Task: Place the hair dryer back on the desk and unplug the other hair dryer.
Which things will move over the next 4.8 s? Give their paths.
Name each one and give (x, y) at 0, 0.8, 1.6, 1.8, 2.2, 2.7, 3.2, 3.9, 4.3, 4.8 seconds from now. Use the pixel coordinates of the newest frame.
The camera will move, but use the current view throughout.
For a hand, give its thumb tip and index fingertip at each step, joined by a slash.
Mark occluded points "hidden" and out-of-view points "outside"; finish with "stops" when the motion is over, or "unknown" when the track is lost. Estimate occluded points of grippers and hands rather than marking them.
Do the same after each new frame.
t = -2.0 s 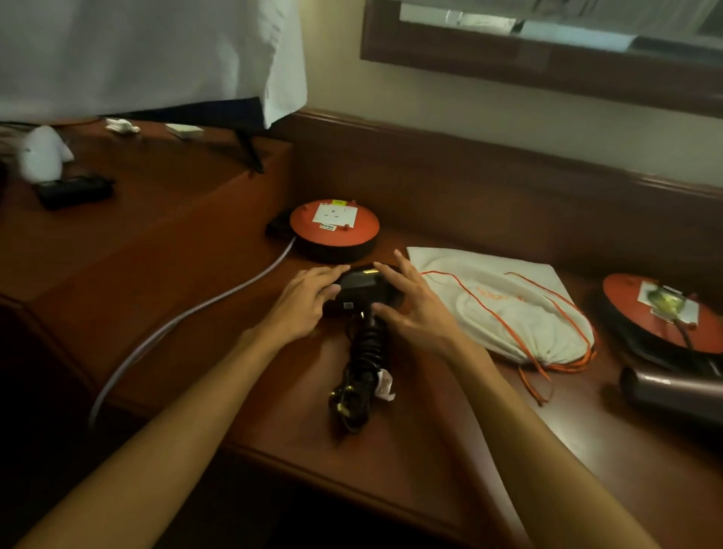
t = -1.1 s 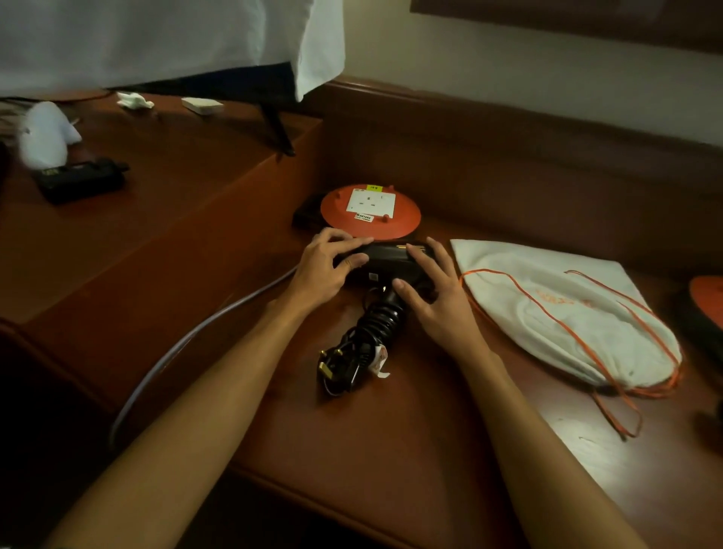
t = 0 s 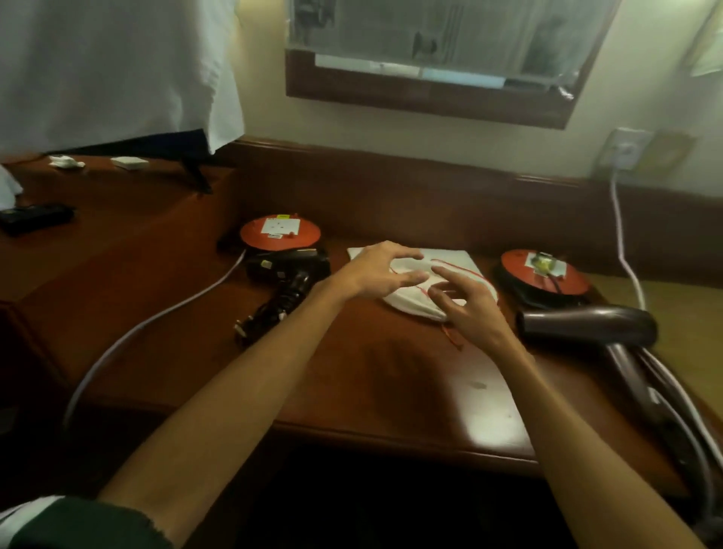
metallic purple hair dryer: (616, 334) (616, 334) (616, 334) (616, 334) (616, 334) (616, 334) (616, 334) (594, 326) (564, 324) (440, 297)
left hand: (429, 274)/(424, 255) (551, 265)/(544, 241) (544, 289)/(545, 250) (540, 287)/(539, 248) (536, 290)/(520, 242) (540, 288)/(519, 241) (474, 274)/(476, 248) (549, 342)/(556, 301) (521, 345)/(521, 301) (455, 320)/(445, 253)
right hand: (429, 290)/(432, 266) (578, 271)/(579, 258) (560, 267)/(557, 261) (559, 257)/(554, 268) (526, 251)/(547, 256) (539, 236)/(553, 249) (481, 276)/(502, 275) (591, 347)/(613, 338) (569, 359)/(582, 336) (475, 333)/(477, 299)

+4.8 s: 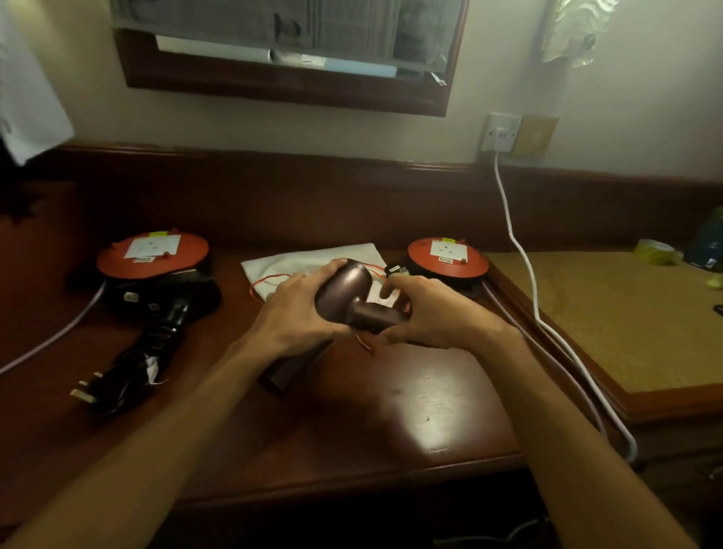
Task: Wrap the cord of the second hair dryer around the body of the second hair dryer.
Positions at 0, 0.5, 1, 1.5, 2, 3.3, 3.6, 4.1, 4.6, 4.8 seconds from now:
metallic purple hair dryer: (341, 306) (289, 330) (282, 326) (295, 325) (286, 320) (263, 403) (266, 426) (282, 404) (280, 412) (285, 419)
left hand: (357, 330)/(341, 255) (310, 351)/(288, 285) (320, 294)/(316, 287) (323, 314)/(323, 284) (301, 283)/(305, 283) (339, 402)/(348, 377) (327, 423)/(343, 398) (341, 407)/(346, 378) (345, 410)/(357, 372) (349, 420)/(340, 393)
right hand: (381, 340)/(380, 301) (374, 304)/(365, 282) (373, 289)/(382, 277) (321, 315)/(315, 337) (328, 357)/(327, 365) (393, 347)/(389, 353) (400, 348)/(400, 352) (361, 381)/(365, 361) (366, 372)/(384, 371) (362, 360)/(377, 363)

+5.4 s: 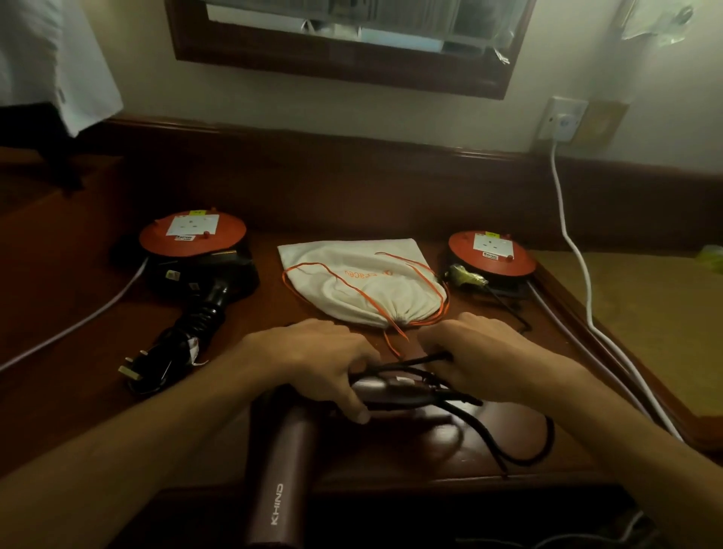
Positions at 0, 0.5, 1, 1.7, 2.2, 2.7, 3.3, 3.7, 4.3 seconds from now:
metallic purple hair dryer: (305, 408) (226, 389) (263, 395) (301, 388) (295, 421) (305, 426) (274, 397) (278, 404) (283, 414)
left hand: (373, 422)/(374, 382) (326, 402)/(343, 352) (335, 410)/(335, 369) (369, 404)/(363, 369) (379, 425)/(435, 351) (388, 453)/(410, 404) (364, 420)/(349, 378) unknown
right hand: (427, 360)/(444, 365) (470, 327)/(466, 325) (505, 293)/(531, 301) (360, 379)/(360, 395) (401, 445)/(405, 450) (414, 385)/(428, 390) (433, 401)/(420, 399) (408, 444)/(389, 453) (399, 452)/(380, 460)

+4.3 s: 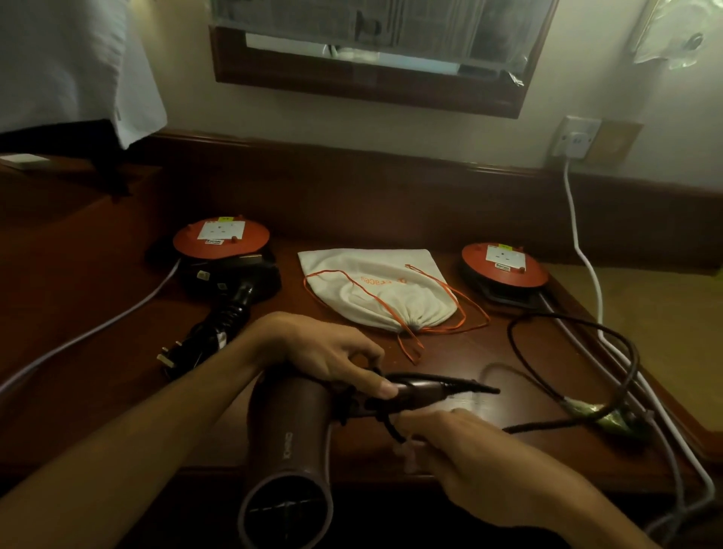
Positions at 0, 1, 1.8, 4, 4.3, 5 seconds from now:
metallic purple hair dryer: (305, 402) (294, 424) (269, 415) (264, 432) (276, 443) (297, 414)
left hand: (398, 388)/(378, 389) (397, 436)/(392, 423) (374, 401)/(369, 399) (396, 414)/(405, 413) (415, 442)/(407, 436) (409, 407)/(395, 400)
right hand: (410, 441)/(393, 447) (380, 384)/(381, 392) (387, 426)/(400, 435) outside (417, 451)/(431, 447) (423, 393)/(411, 386)

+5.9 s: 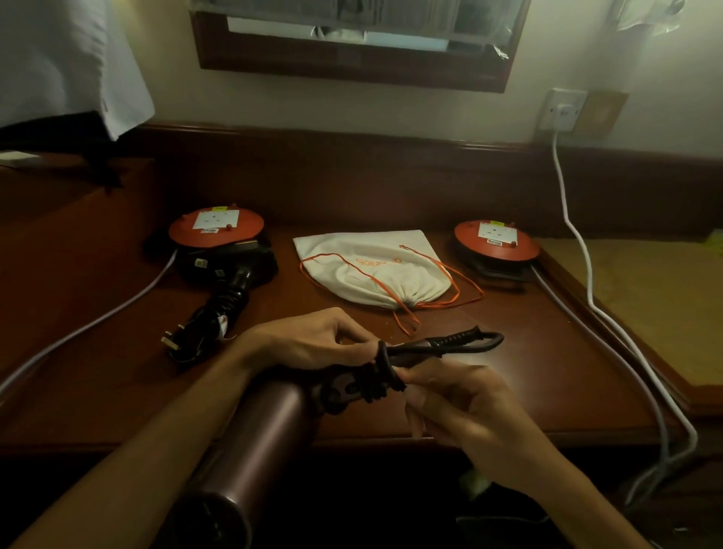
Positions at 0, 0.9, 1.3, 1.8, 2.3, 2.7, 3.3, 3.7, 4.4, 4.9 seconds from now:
metallic purple hair dryer: (288, 398) (257, 411) (276, 377) (266, 374) (284, 394) (296, 393) (289, 366) (305, 366) stops
left hand: (390, 348)/(395, 353) (387, 371)/(391, 380) (381, 344)/(390, 349) (352, 305)/(372, 316) (398, 342)/(414, 341) (406, 360)/(393, 372) (393, 349)/(388, 338) (385, 314)/(392, 301) (398, 316)/(390, 298) (401, 313)/(379, 297)
right hand: (411, 392)/(393, 386) (409, 371)/(431, 374) (383, 334)/(394, 349) (395, 371)/(392, 378) (401, 399)/(371, 360) (417, 353)/(411, 352) (411, 322)/(408, 307) (444, 298)/(433, 294) (445, 298)/(426, 294) (430, 305)/(410, 305)

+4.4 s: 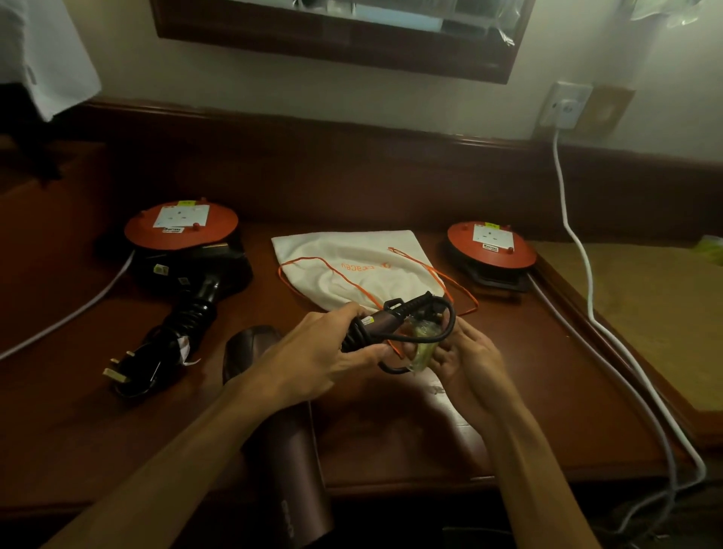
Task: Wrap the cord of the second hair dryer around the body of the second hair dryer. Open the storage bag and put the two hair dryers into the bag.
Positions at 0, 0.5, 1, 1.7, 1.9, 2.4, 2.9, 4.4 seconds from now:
metallic purple hair dryer: (285, 402) (285, 404) (292, 405) (286, 402) (285, 402) (279, 392) (285, 380) (536, 309)
left hand: (391, 344)/(380, 319) (395, 342)/(368, 318) (395, 356)/(371, 329) (387, 372)/(359, 349) (387, 377)/(363, 358) (402, 372)/(403, 327) (320, 366)/(277, 287) (517, 297)/(510, 268)
right hand: (442, 319)/(420, 313) (426, 327)/(403, 327) (424, 298)/(404, 311) (402, 330)/(434, 305) (400, 323)/(422, 325) (405, 334)/(426, 334) (333, 347)/(331, 310) (539, 344)/(564, 287)

